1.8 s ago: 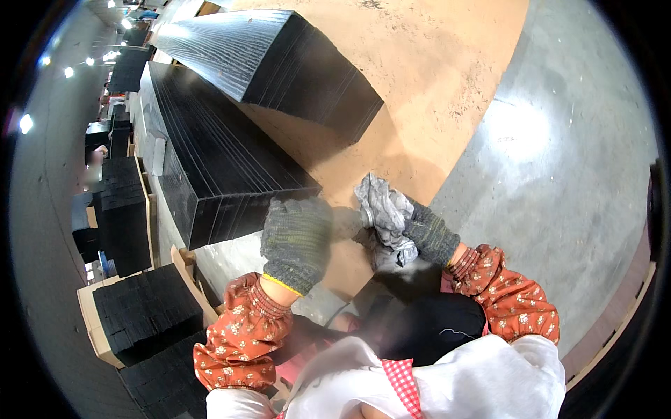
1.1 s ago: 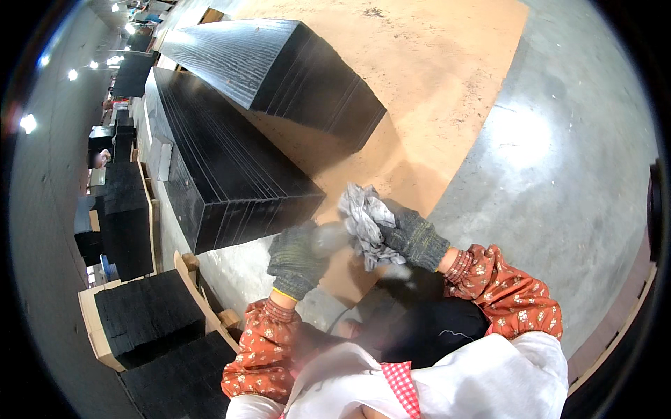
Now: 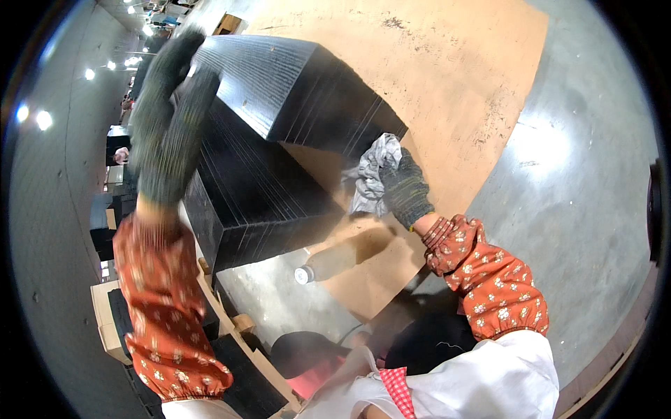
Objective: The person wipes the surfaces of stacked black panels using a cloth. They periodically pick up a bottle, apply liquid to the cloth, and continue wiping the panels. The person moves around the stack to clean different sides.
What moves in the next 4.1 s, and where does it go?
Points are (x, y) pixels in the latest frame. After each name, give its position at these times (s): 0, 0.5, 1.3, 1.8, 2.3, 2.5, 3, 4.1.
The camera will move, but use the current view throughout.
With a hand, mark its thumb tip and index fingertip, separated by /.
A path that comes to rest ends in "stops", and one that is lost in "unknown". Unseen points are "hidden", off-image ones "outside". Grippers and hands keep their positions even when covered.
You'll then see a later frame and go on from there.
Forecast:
crumpled grey-white cloth: (374, 173) (309, 157) (306, 160) (369, 166) (298, 138) (285, 152) (375, 86) (402, 115)
left hand: (206, 87)/(193, 45) (251, 66)/(269, 30) (246, 79)/(260, 40) (228, 89)/(245, 52) (255, 68)/(268, 27) (255, 69)/(272, 27) (249, 70)/(269, 26) (262, 67)/(268, 33)
right hand: (379, 175)/(378, 158) (293, 177)/(299, 144) (309, 191)/(303, 177) (355, 193)/(350, 180) (268, 155)/(271, 129) (271, 165)/(269, 129) (335, 124)/(337, 100) (388, 122)/(389, 122)

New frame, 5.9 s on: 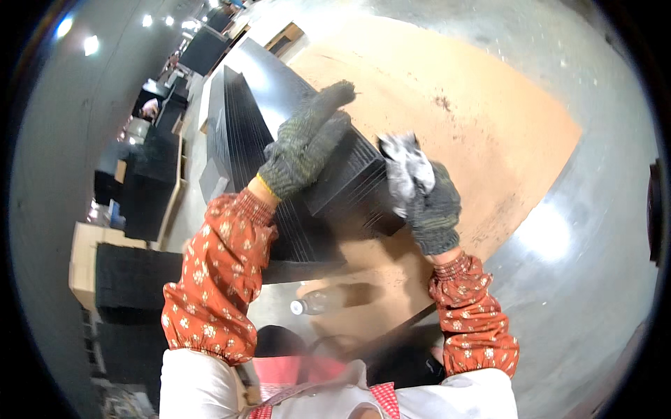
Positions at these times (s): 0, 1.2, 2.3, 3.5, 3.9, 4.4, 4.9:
crumpled grey-white cloth: (405, 168) (281, 169) (423, 204) (381, 196) (363, 215) (375, 262) (365, 272)
left hand: (332, 122)/(341, 95) (396, 196)/(410, 172) (278, 198)/(284, 174) (284, 221)/(282, 198) (311, 223)/(296, 183) (310, 229)/(299, 178) (297, 209)/(295, 173)
right hand: (400, 175)/(408, 155) (293, 165)/(275, 150) (429, 203)/(445, 172) (376, 201)/(382, 177) (374, 236)/(380, 209) (380, 280)/(385, 250) (367, 290)/(369, 262)

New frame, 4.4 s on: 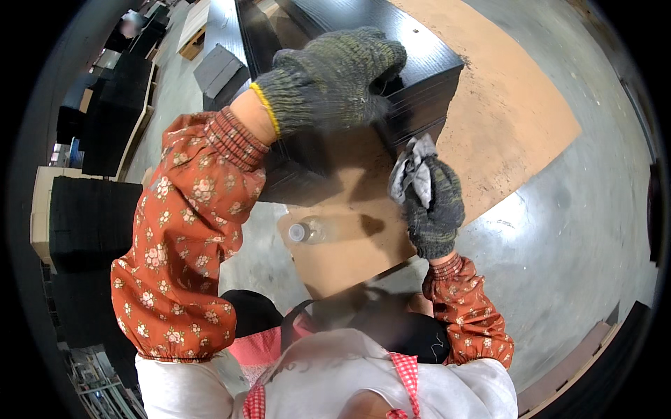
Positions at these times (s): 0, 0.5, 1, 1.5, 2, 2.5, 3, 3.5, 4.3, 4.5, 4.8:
crumpled grey-white cloth: (413, 171) (402, 181) (387, 204) (387, 208) (394, 209) (397, 209) (397, 211) (387, 213) (371, 217) (364, 222) (356, 220)
left hand: (390, 111)/(395, 63) (378, 91)/(388, 59) (377, 100)/(376, 69) (371, 99)/(381, 69) (345, 89)/(348, 73) (388, 102)/(371, 95) (361, 116)/(365, 102) (345, 168)/(352, 147) (249, 218)/(248, 204) (247, 212)/(245, 205) (273, 195)/(270, 200)
right hand: (412, 191)/(428, 159) (396, 201)/(408, 169) (387, 225)/(389, 191) (388, 231)/(388, 197) (392, 228)/(395, 199) (397, 228)/(399, 200) (396, 229)/(398, 204) (379, 239)/(379, 207) (380, 242)/(368, 214) (387, 231)/(379, 203) (380, 236)/(372, 216)

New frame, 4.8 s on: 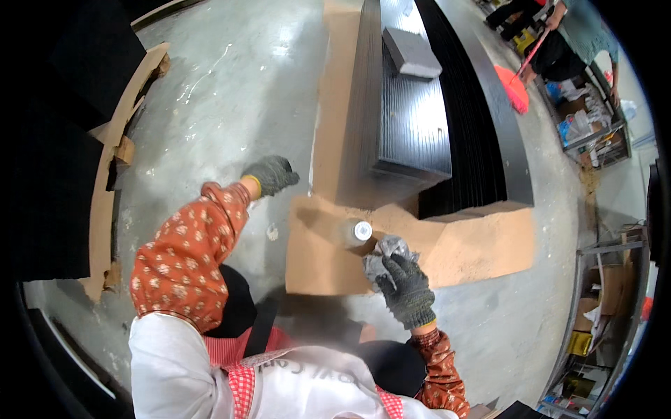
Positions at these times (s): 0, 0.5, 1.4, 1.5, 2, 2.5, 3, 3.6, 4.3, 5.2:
crumpled grey-white cloth: (388, 261) (389, 267) (386, 256) (386, 255) (434, 230) (416, 243) (411, 240) (410, 224) (419, 251) (401, 253)
clear plastic bottle with white cap: (356, 233) (356, 233) (356, 233) (361, 235) (336, 247) (330, 244) (341, 253) (341, 253) (348, 240) (367, 234)
left hand: (296, 178)/(284, 178) (310, 170)/(305, 168) (353, 256)/(357, 215) (359, 257)/(362, 219) (330, 268)/(345, 234) (320, 262)/(343, 234) (353, 203)/(340, 197) (315, 242)/(332, 224) (334, 262)/(351, 236) (342, 263)/(357, 232)
right hand: (383, 279)/(387, 260) (471, 203)/(479, 188) (373, 276)/(382, 248) (379, 269)/(390, 249) (408, 235)/(429, 223) (397, 252)/(415, 236) (422, 242)/(438, 231) (401, 228)/(413, 217) (421, 252)/(419, 236) (394, 251)/(393, 236)

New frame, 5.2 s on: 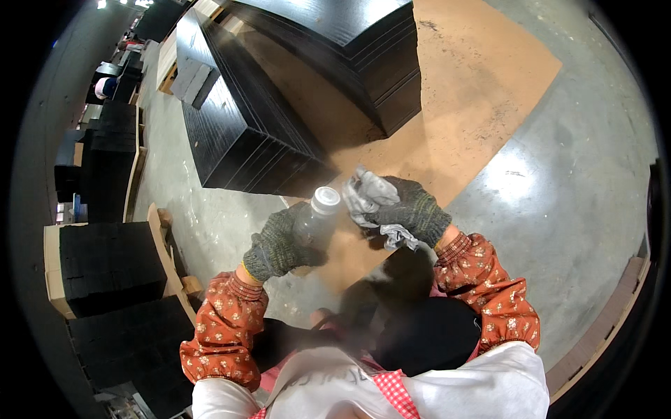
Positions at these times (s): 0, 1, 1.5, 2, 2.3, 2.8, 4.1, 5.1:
crumpled grey-white cloth: (373, 203) (359, 249) (346, 202) (246, 123) (278, 123) (259, 132) (255, 135) (322, 151)
clear plastic bottle with white cap: (317, 219) (313, 237) (307, 232) (301, 243) stops
left hand: (326, 260)/(321, 219) (301, 251)/(301, 230) (329, 246)/(317, 209) (275, 237)/(270, 215) (183, 124)/(172, 101) (214, 113)/(214, 87) (208, 116)/(210, 88) (205, 107)/(210, 79)
right hand: (367, 207)/(367, 186) (353, 224)/(338, 226) (337, 203)/(346, 169) (258, 155)/(255, 105) (278, 156)/(283, 107) (268, 161)/(262, 112) (252, 152)/(246, 121) (323, 180)/(322, 144)

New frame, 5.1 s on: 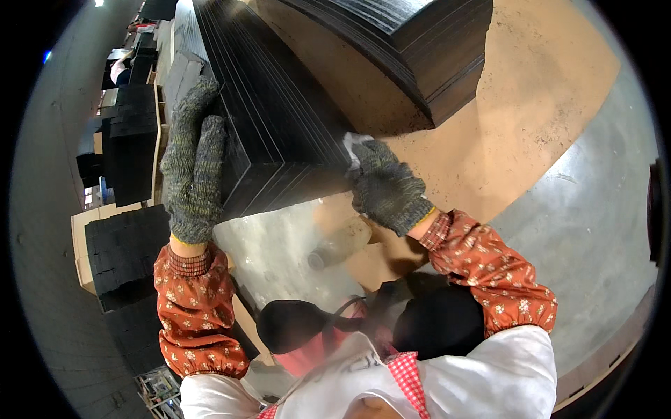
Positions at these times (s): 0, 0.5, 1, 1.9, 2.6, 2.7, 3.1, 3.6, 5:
crumpled grey-white cloth: (356, 150) (390, 182) (238, 166) (310, 176) (356, 191) (364, 197) (408, 219) (401, 222) (292, 149)
clear plastic bottle with white cap: (338, 246) (338, 246) (338, 246) (338, 246) (338, 246) (338, 246) (338, 236) (364, 217) (332, 231)
left hand: (211, 128)/(211, 92) (218, 127)/(215, 92) (228, 135)/(218, 99) (235, 133)/(222, 98) (209, 126)/(200, 101) (206, 154)/(196, 140) (366, 243)/(341, 201) (360, 234)/(349, 210) (363, 242)/(349, 192)
right hand: (357, 182)/(356, 142) (390, 157)/(393, 155) (275, 222)/(247, 185) (320, 211)/(303, 196) (360, 204)/(350, 180) (367, 196)/(364, 173) (412, 196)/(403, 184) (405, 198)/(396, 184) (311, 166)/(287, 148)

